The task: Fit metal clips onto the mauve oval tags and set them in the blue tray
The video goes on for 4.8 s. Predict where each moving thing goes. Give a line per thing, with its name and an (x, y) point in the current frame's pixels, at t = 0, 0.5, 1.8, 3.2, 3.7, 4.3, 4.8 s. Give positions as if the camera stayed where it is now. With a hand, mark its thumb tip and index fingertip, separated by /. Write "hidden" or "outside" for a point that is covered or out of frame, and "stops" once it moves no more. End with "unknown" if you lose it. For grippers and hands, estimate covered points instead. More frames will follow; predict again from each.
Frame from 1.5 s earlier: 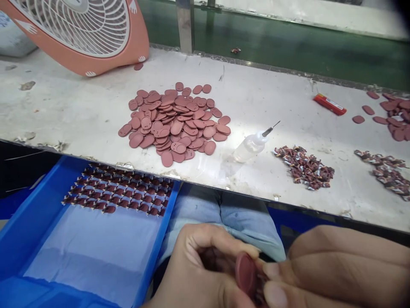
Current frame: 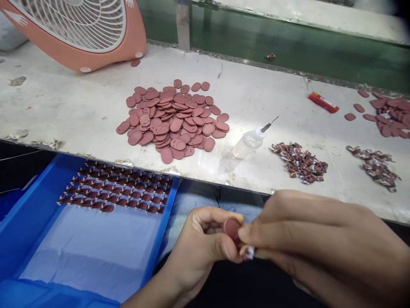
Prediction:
mauve oval tag: (233, 230) (234, 219) (225, 217) (113, 218) (115, 216) (107, 215) (107, 215)
small brown and silver clip: (247, 250) (248, 235) (236, 226) (103, 223) (106, 219) (100, 217) (88, 215)
clear needle-tip glue bottle: (249, 143) (249, 143) (249, 143) (249, 143) (249, 143) (249, 143) (261, 152)
left hand: (242, 251)/(240, 226) (239, 220)/(241, 221) (218, 216)/(228, 227) (107, 217)/(105, 216) (114, 216)/(109, 214) (111, 190)/(103, 184) (168, 198)/(174, 182)
right hand: (265, 255)/(240, 249) (260, 231)/(253, 243) (249, 226)/(231, 217) unknown

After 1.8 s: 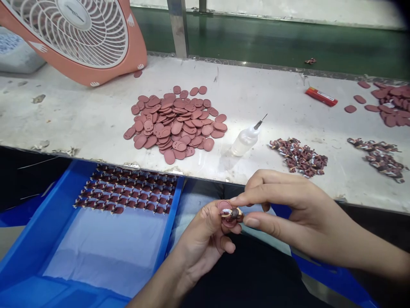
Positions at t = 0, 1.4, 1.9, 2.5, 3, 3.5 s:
mauve oval tag: (225, 210) (123, 219) (125, 217) (122, 214) stops
small brown and silver clip: (232, 215) (111, 224) (115, 220) (112, 216) (109, 211) (109, 211)
clear needle-tip glue bottle: (245, 140) (245, 140) (245, 140) (245, 140) (256, 148) (240, 190)
mauve oval tag: hidden hidden hidden hidden (181, 189) (214, 206)
left hand: (217, 208)/(227, 220) (118, 218)/(116, 217) (124, 217)/(120, 216) (121, 191)/(114, 186) (172, 194)/(177, 180) (216, 216)/(219, 200)

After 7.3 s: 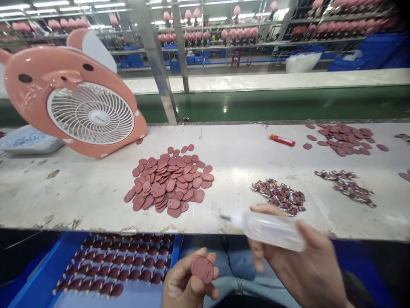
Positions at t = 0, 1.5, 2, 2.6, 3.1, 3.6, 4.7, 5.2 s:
clear needle-tip glue bottle: (272, 230) (227, 189) stops
mauve oval tag: hidden (196, 268) (222, 305) (224, 300) (220, 295) (220, 296) outside (211, 300)
small brown and silver clip: hidden (248, 105) (234, 292) (232, 295) (229, 294) (227, 303) outside outside
right hand: (292, 222)/(249, 210) (253, 109)/(240, 112) (237, 296)/(236, 300) (239, 299)/(232, 301) (240, 295)/(231, 304) (238, 299)/outside unknown

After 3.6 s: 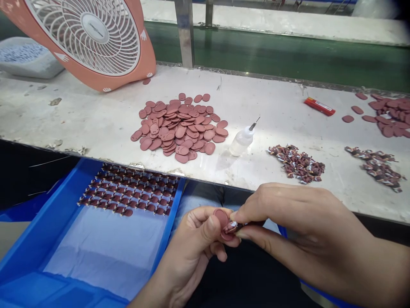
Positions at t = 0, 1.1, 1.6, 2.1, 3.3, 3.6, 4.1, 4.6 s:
mauve oval tag: (224, 223) (218, 233) (216, 223) (218, 220) (209, 215) (207, 214) (192, 192) (126, 221)
small brown and silver clip: (233, 228) (232, 257) (229, 243) (227, 237) (211, 218) (210, 220) (184, 207) (119, 227)
left hand: (221, 212)/(232, 224) (228, 246)/(226, 225) (218, 228)/(228, 228) (219, 218)/(229, 226) (199, 204)/(217, 218) (200, 206)/(217, 222) (192, 216)/(186, 212) (129, 219)/(128, 221)

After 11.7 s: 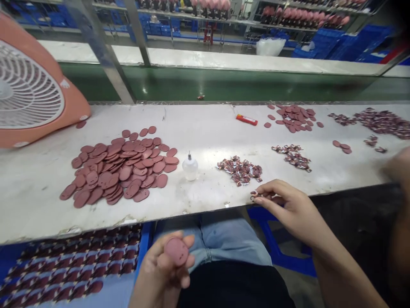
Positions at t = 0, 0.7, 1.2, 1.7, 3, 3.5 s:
mauve oval tag: (176, 252) (187, 270) (187, 266) (186, 266) (172, 290) outside
small brown and silver clip: (258, 197) (197, 258) (192, 263) (190, 270) outside outside
left hand: (176, 245)/(181, 234) (178, 263)/(195, 273) (180, 256)/(195, 268) (182, 254)/(195, 264) (187, 292)/(179, 277) outside/(176, 301)
right hand: (255, 197)/(254, 197) (201, 260)/(194, 264) (200, 267)/(195, 272) (197, 274)/(196, 280) unknown

